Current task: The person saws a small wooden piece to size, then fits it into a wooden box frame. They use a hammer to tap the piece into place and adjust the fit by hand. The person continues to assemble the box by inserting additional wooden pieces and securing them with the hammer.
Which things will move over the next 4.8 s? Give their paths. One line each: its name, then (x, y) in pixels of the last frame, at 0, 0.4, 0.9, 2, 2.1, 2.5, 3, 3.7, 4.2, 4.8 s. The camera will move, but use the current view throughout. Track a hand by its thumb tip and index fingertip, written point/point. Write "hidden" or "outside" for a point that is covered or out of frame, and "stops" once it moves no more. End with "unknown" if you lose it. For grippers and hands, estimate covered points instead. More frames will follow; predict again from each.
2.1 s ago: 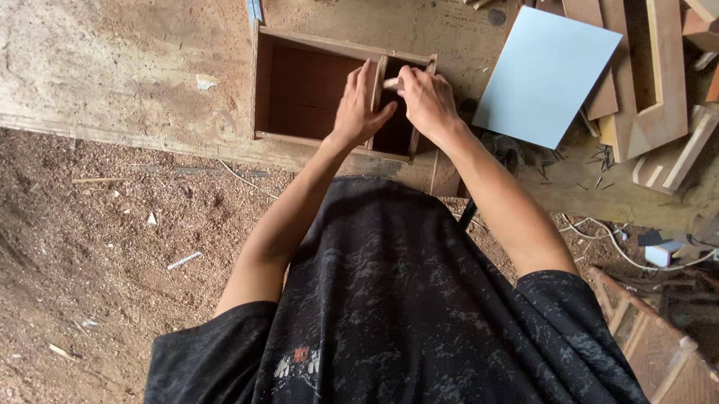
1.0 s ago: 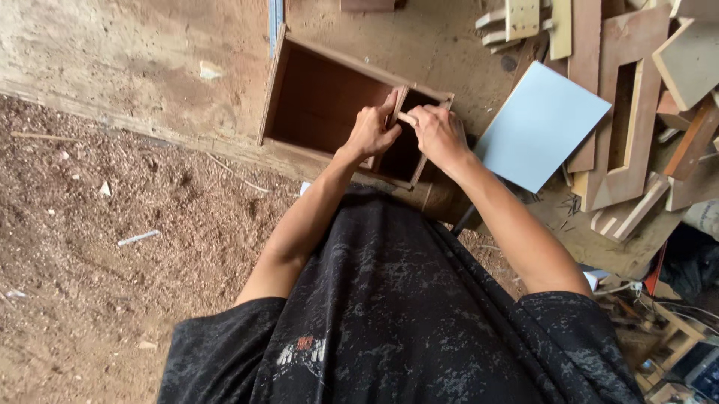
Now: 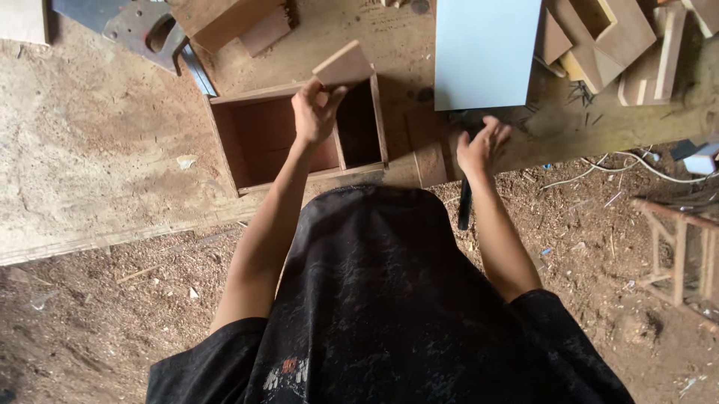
small wooden divider piece: (343, 66) (337, 57) (273, 48) (268, 60) (268, 61) (272, 62) (271, 63) (280, 63) stops
claw hammer with black handle: (467, 168) (474, 145) (397, 141) (375, 142) (352, 133) (348, 138) (321, 154) (345, 137) (338, 147) (352, 144)
left hand: (345, 86)/(335, 81) (337, 80)/(331, 77) (271, 60)/(261, 56) (264, 70)/(249, 67) (263, 68)/(250, 68) (267, 70)/(255, 69) (269, 70)/(257, 70) (274, 70)/(263, 69) (274, 69)/(265, 73) (278, 70)/(269, 67)
right hand: (464, 138)/(486, 121) (467, 150)/(482, 137) (381, 129)/(388, 138) (368, 137)/(366, 140) (349, 147)/(355, 153) (348, 148)/(358, 159) (329, 159)/(344, 169) (348, 150)/(361, 160) (349, 155)/(364, 160) (355, 155)/(370, 164)

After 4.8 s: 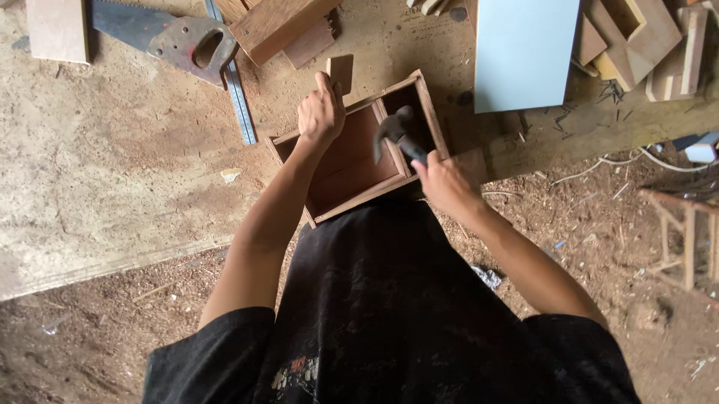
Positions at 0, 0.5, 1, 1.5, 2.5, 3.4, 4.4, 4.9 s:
small wooden divider piece: (339, 75) (341, 75) (344, 74) (347, 73) (420, 98) (419, 110) (431, 106) (421, 103)
claw hammer with black handle: (416, 151) (425, 147) (430, 143) (426, 150) (507, 106) (510, 98) stops
left hand: (334, 83)/(323, 80) (336, 81)/(323, 80) (339, 83)/(327, 81) (339, 84)/(328, 82) (413, 101)/(407, 99) (420, 124)/(409, 98) (413, 120)/(410, 110) (411, 129)/(386, 104)
right hand: (420, 162)/(431, 170) (428, 161)/(439, 168) (432, 155)/(442, 163) (433, 159)/(445, 166) (499, 114)/(501, 125) (428, 108)/(427, 101) (455, 96)/(452, 90) (432, 99)/(436, 88)

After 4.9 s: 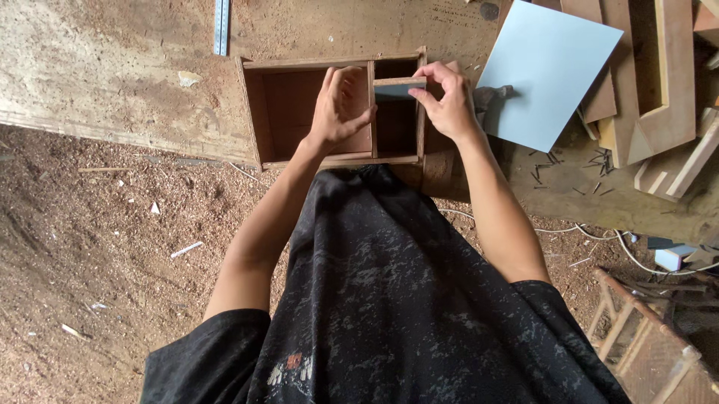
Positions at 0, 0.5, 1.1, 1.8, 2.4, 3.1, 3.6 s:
small wooden divider piece: (399, 88) (399, 92) (407, 84) (412, 85) (411, 83) (409, 72) (393, 95)
left hand: (376, 109)/(359, 70) (389, 99)/(386, 86) (407, 93)/(408, 68) (409, 90)/(406, 82) (406, 89)/(403, 81) (403, 82)/(400, 75) (389, 111)/(365, 66)
right hand: (412, 89)/(420, 78) (408, 92)/(415, 85) (414, 90)/(416, 82) (421, 93)/(422, 78) (418, 96)/(422, 89) (418, 92)/(435, 59) (395, 87)/(391, 89)

